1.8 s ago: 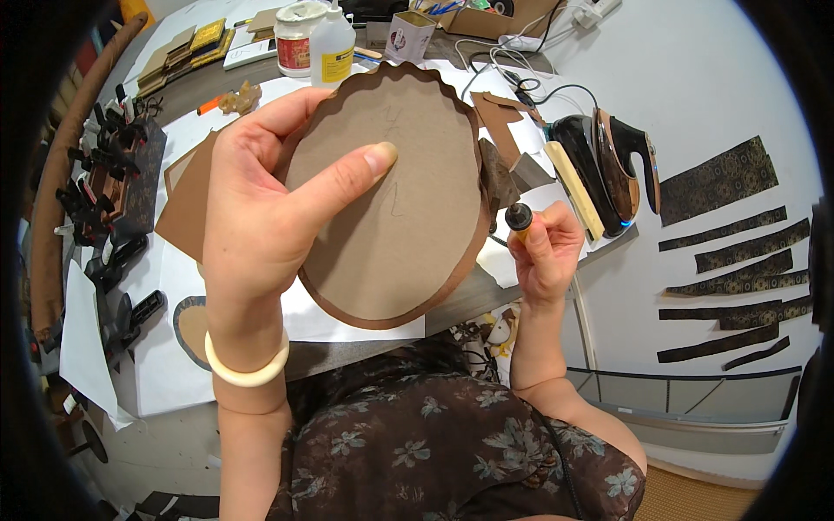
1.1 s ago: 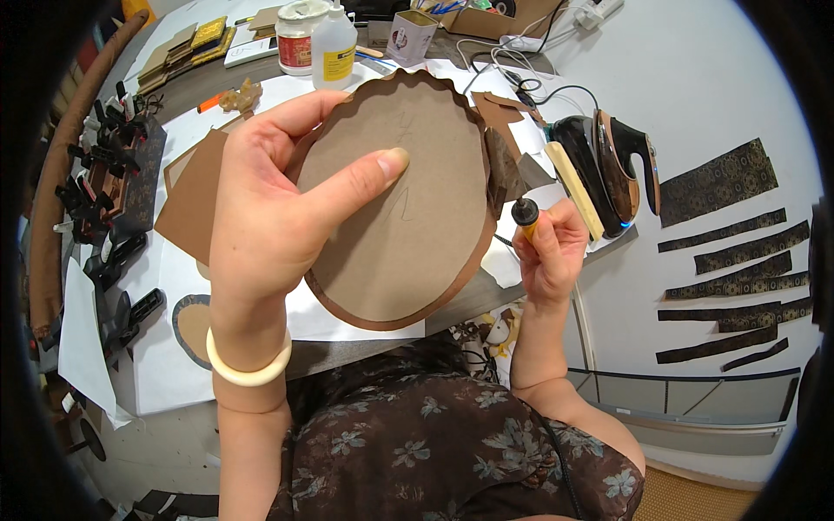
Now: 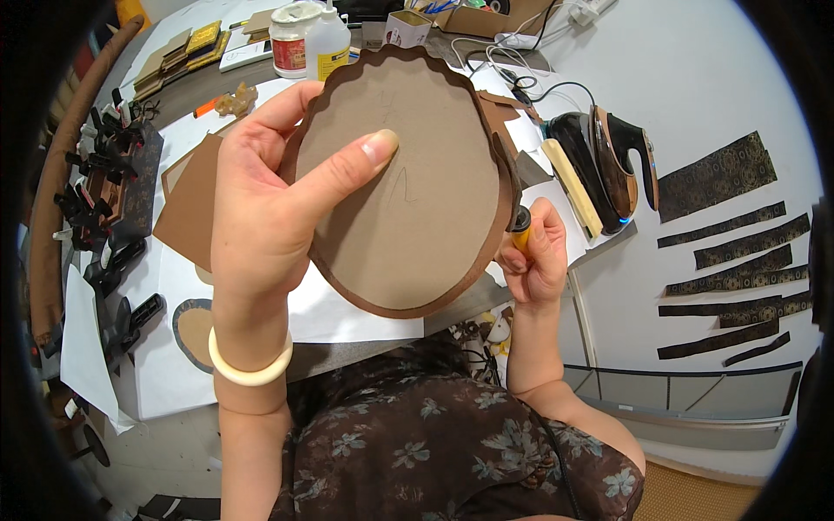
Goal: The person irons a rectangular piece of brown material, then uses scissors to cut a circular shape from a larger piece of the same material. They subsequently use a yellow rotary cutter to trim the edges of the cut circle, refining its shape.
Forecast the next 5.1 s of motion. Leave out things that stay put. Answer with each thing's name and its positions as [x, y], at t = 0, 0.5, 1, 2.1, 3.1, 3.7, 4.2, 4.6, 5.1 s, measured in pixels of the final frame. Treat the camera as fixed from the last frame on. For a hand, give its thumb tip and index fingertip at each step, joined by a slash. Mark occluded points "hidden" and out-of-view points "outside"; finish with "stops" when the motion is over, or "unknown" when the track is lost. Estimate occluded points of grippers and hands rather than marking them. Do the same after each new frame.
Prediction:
oval cardboard panel with brown fabric edge: [400, 181] [383, 191] [382, 198] [393, 168] [386, 152] [395, 151] [376, 140] [376, 138] [369, 133]
mini iron with yellow handle: [519, 215] [523, 213] [524, 214] [522, 198] [523, 199] [512, 206] [519, 199] [531, 197] [516, 208]
left hand: [393, 140]/[374, 99] [379, 156]/[362, 105] [380, 159]/[366, 107] [401, 160]/[370, 86] [393, 148]/[357, 73] [391, 142]/[362, 68] [384, 141]/[348, 64] [376, 127]/[341, 60] [372, 127]/[337, 58]
right hand: [539, 221]/[532, 235] [545, 222]/[544, 233] [544, 224]/[546, 231] [545, 206]/[546, 222] [545, 213]/[545, 224] [537, 211]/[530, 227] [539, 216]/[537, 231] [554, 210]/[548, 226] [537, 222]/[535, 240]

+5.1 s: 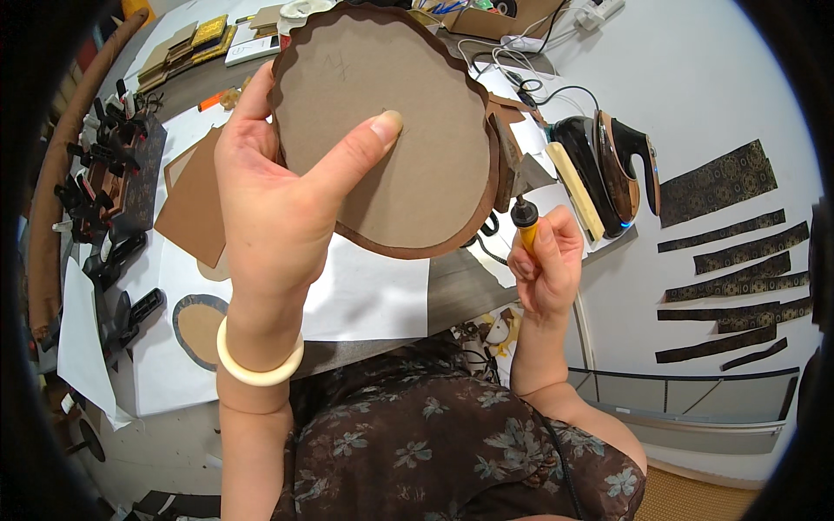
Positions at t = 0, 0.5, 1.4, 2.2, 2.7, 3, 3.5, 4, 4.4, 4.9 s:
oval cardboard panel with brown fabric edge: [386, 130] [379, 125] [376, 115] [385, 110] [377, 112] [378, 104] [386, 104] [371, 100] stops
mini iron with yellow handle: [524, 210] [526, 214] [539, 204] [520, 206] [528, 207] [540, 193] [514, 201] [525, 204] [532, 208] [513, 212]
left hand: [391, 124]/[355, 53] [383, 121]/[350, 53] [355, 93]/[330, 50] [402, 131]/[341, 50] [392, 133]/[339, 43] [383, 116]/[346, 61] [384, 117]/[355, 68] [378, 123]/[340, 63] stops
right hand: [545, 224]/[542, 241] [549, 225]/[543, 242] [556, 217]/[547, 234] [541, 219]/[538, 238] [545, 225]/[545, 236] [557, 209]/[550, 219] [536, 213]/[529, 229] [542, 222]/[542, 234] [552, 224]/[547, 233] [537, 222]/[528, 238]

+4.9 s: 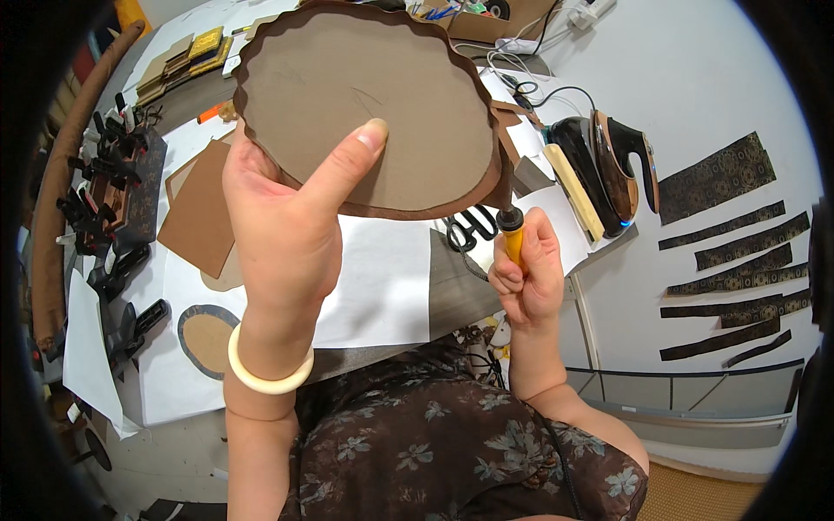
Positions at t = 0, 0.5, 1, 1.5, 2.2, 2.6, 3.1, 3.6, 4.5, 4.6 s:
oval cardboard panel with brown fabric edge: [367, 109] [358, 110] [384, 106] [349, 103] [372, 102] [358, 101] [353, 101] [364, 93] [352, 102] [358, 101]
mini iron with yellow handle: [509, 216] [521, 211] [511, 205] [518, 204] [496, 205] [508, 204] [517, 192] [496, 209] [516, 192] [519, 186]
left hand: [373, 130]/[335, 78] [372, 137]/[327, 80] [384, 130]/[354, 75] [379, 147]/[325, 78] [367, 130]/[348, 94] [378, 140]/[346, 93] [385, 145]/[362, 99] [346, 125]/[342, 90] [389, 140]/[368, 104] [389, 140]/[367, 103]
right hand: [533, 226]/[525, 242] [542, 226]/[538, 240] [530, 216]/[521, 232] [536, 222]/[532, 235] [523, 214]/[498, 222] [528, 220]/[516, 233] [535, 212]/[525, 222] [514, 222]/[502, 233] [535, 213]/[523, 220] [537, 210]/[525, 219]

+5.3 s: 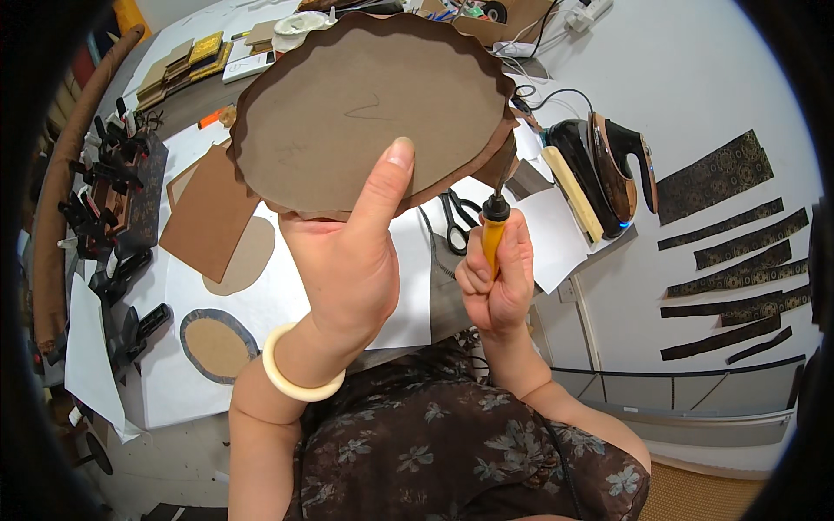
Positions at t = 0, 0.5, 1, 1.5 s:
oval cardboard panel with brown fabric edge: [371, 115] [367, 110] [358, 108] [345, 113]
mini iron with yellow handle: [495, 207] [519, 189] [490, 211] [486, 219]
right hand: [511, 225]/[500, 237] [534, 209]/[517, 219] [512, 227]/[477, 219] [505, 236]/[496, 251]

